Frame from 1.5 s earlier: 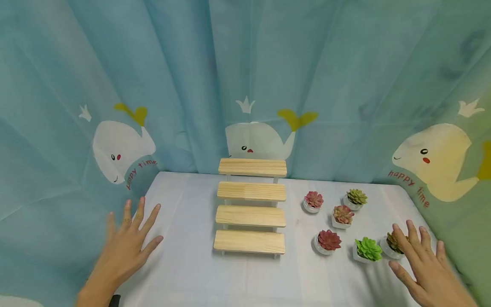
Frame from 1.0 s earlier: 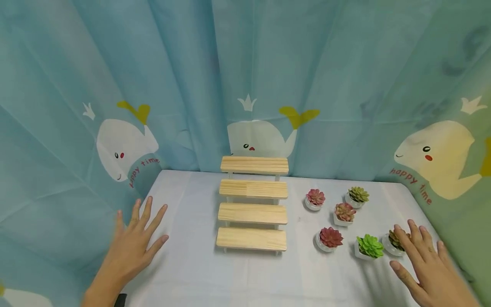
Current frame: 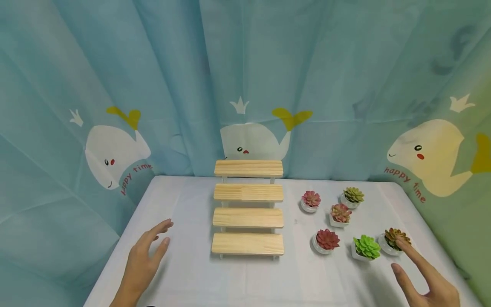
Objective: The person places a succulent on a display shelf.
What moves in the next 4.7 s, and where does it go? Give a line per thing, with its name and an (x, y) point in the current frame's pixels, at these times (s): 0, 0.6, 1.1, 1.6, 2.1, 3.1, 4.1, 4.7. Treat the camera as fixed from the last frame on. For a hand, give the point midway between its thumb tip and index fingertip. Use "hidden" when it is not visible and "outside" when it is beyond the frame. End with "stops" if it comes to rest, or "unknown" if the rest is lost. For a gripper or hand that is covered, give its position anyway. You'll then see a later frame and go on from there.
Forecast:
bright green succulent in square white pot: (366, 248) (366, 248) (366, 248) (366, 248) (366, 248) (366, 247) (366, 246) (367, 236)
left hand: (169, 230) (189, 235) (205, 238) (212, 239) stops
right hand: (398, 252) (393, 258) (392, 259) (383, 258) (376, 253) (371, 247) (370, 250) (370, 239)

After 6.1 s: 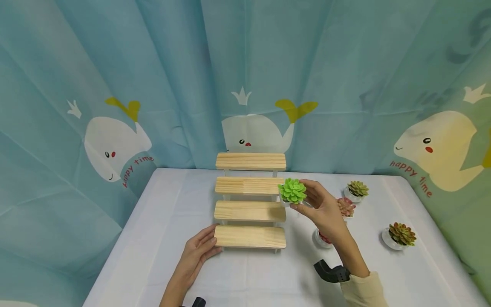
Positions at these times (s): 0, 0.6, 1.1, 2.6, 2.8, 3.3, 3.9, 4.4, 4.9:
bright green succulent in square white pot: (292, 193) (265, 170) (247, 154) (224, 150) stops
right hand: (295, 194) (268, 170) (249, 156) (227, 150) (226, 150) (231, 151) (244, 160) (255, 172) (273, 189)

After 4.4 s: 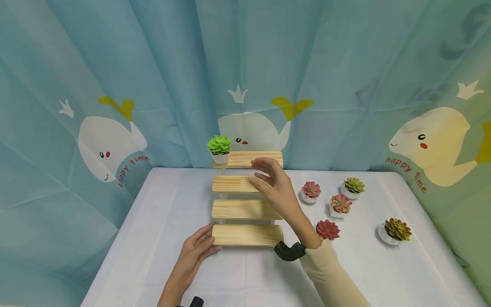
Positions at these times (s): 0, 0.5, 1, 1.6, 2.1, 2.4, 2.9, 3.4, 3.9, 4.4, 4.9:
dark red succulent in round white pot: (328, 231) (328, 231) (328, 231) (328, 231) (328, 231) (328, 231) (328, 231) (327, 229) (326, 229) (326, 227) (316, 208)
right hand: (252, 170) (270, 187) (294, 201) (317, 213) (324, 222) (324, 225) (326, 228) (323, 230) (322, 232) (322, 230) (316, 215)

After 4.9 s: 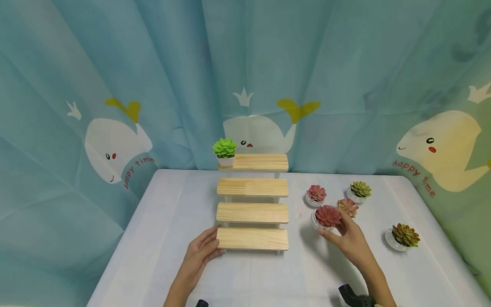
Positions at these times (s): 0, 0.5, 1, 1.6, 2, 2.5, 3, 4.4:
dark red succulent in round white pot: (326, 218) (313, 191) (298, 165) (282, 151) (279, 151) stops
right hand: (322, 219) (308, 194) (294, 167) (278, 152) (274, 152) (274, 154) (274, 155) (326, 187)

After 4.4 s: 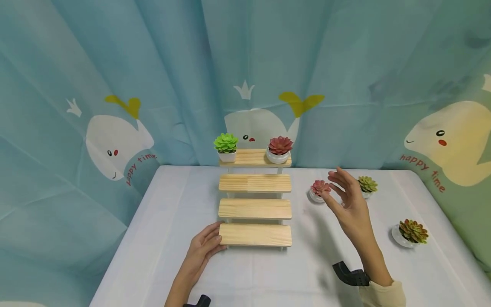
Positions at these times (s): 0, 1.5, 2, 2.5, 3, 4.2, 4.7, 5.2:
pink-green succulent in square white pot: (354, 205) (354, 205) (354, 205) (352, 207) (352, 207) (340, 195) (323, 190) (305, 183)
right hand: (330, 182) (354, 196) (354, 199) (352, 203) (352, 205) (339, 192) (320, 187) (302, 181)

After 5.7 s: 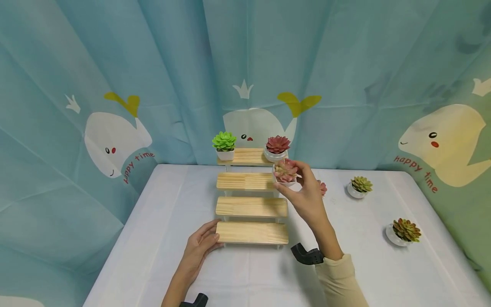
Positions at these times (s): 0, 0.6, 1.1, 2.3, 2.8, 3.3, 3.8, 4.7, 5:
pink-green succulent in square white pot: (285, 173) (255, 171) (236, 169) (224, 171) stops
right hand: (282, 174) (252, 172) (232, 170) (220, 173) (221, 172) (222, 172) (233, 178) (283, 182) (299, 182)

